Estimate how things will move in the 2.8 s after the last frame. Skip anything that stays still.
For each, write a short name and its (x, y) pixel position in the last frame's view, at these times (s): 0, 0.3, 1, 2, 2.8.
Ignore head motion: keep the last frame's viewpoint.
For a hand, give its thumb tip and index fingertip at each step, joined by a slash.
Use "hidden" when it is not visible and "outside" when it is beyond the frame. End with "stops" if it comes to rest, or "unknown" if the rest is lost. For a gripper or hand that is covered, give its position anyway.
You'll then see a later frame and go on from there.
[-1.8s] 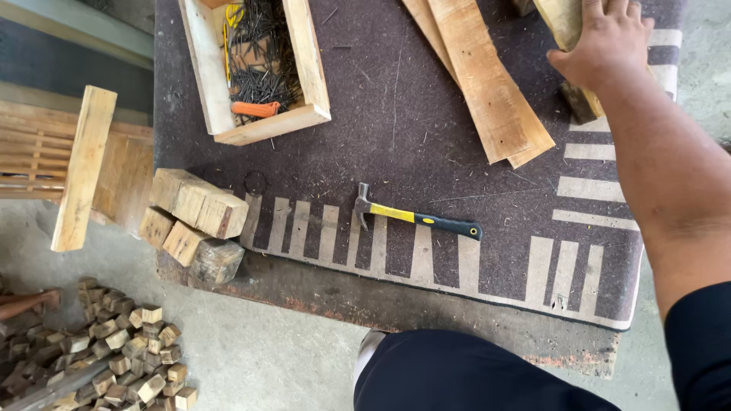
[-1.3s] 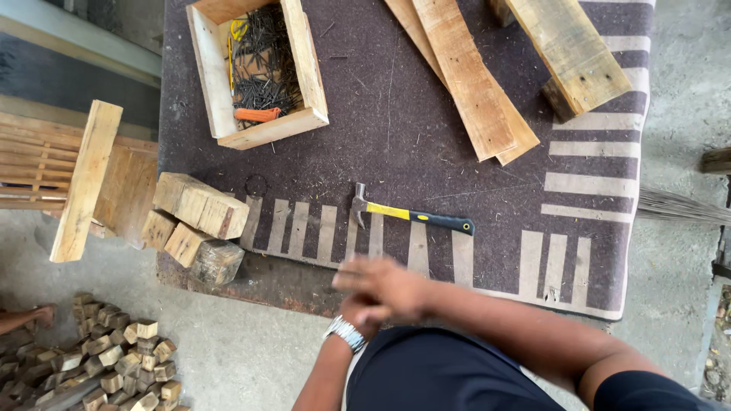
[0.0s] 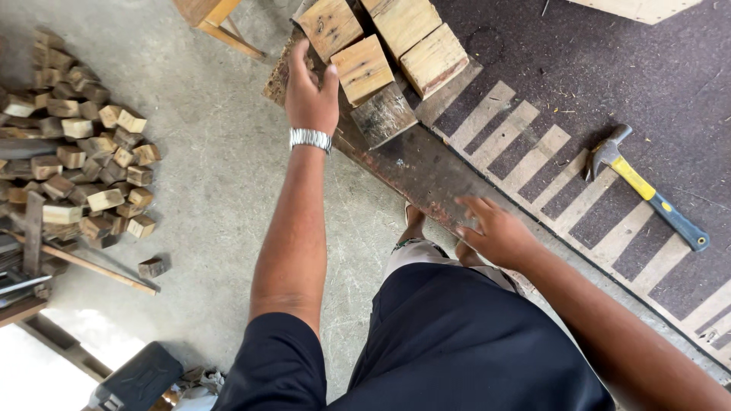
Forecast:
tan wooden block: (379, 5) (417, 50) (492, 139) (495, 228) (475, 208)
pale wooden block: (407, 23) (407, 23) (553, 169) outside outside
pale rough wooden block: (434, 60) (434, 60) (570, 203) (634, 344) (683, 380)
right hand: (463, 230)/(464, 197) (432, 142)/(459, 107) (535, 220)/(561, 216) (608, 351)/(621, 301) (616, 356)/(664, 312)

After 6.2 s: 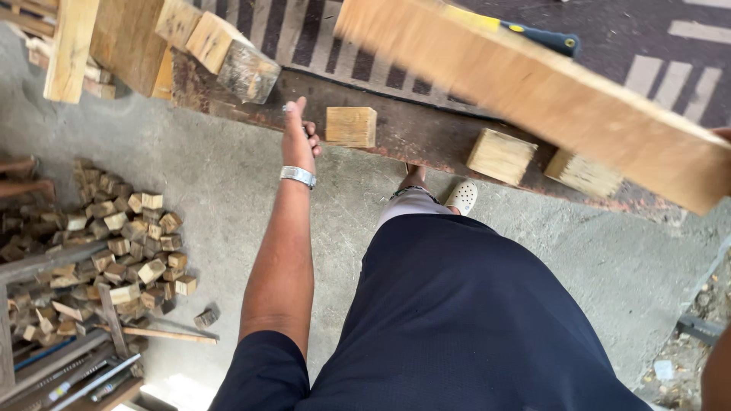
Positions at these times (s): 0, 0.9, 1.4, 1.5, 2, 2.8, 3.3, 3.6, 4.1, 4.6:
wide orange-brown wooden plank: (531, 97) (465, 142) (510, 143) (501, 142) (489, 138) (476, 136) stops
yellow and black claw hammer: (500, 25) (500, 25) (500, 25) (500, 25) (500, 25) (504, 22) (560, 40) outside (668, 289) (719, 267)
handful of dark nails: (308, 134) hidden hidden hidden hidden (377, 146) (380, 82) (449, 80) (552, 149) (657, 220)
left hand: (292, 103)/(306, 98) (349, 123)/(331, 89) (576, 195)/(616, 135) (577, 196)/(618, 134) (580, 201)/(618, 142) (375, 126)/(390, 121) (375, 67)/(388, 59) (461, 71)/(472, 74) (567, 131)/(589, 123) (665, 196)/(686, 189)
right hand: (696, 148)/(682, 140) (567, 210)/(637, 141) (601, 197)/(637, 134) (603, 201)/(634, 145) (591, 199)/(635, 146) (508, 48)/(499, 27) (540, 51)/(550, 42) (716, 162)/(729, 146) (624, 259)/(628, 260) (656, 260)/(658, 257)

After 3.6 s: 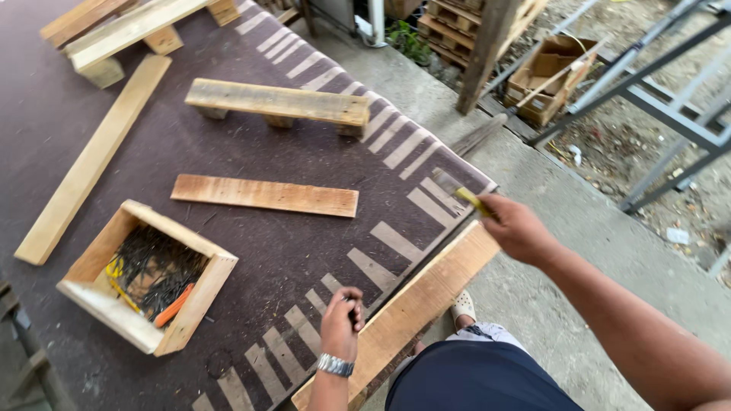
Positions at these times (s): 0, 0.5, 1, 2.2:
yellow and black claw hammer: (485, 210) (565, 258) (553, 232) (547, 245)
handful of dark nails: (352, 312) (434, 277) (509, 245) (475, 258)
left hand: (351, 301)/(358, 295) (426, 265)/(428, 251) (494, 235)/(494, 226) (492, 254)/(490, 247)
right hand: (481, 216)/(475, 205) (534, 270)/(536, 266) (537, 260)/(536, 256) (559, 261)/(539, 245)

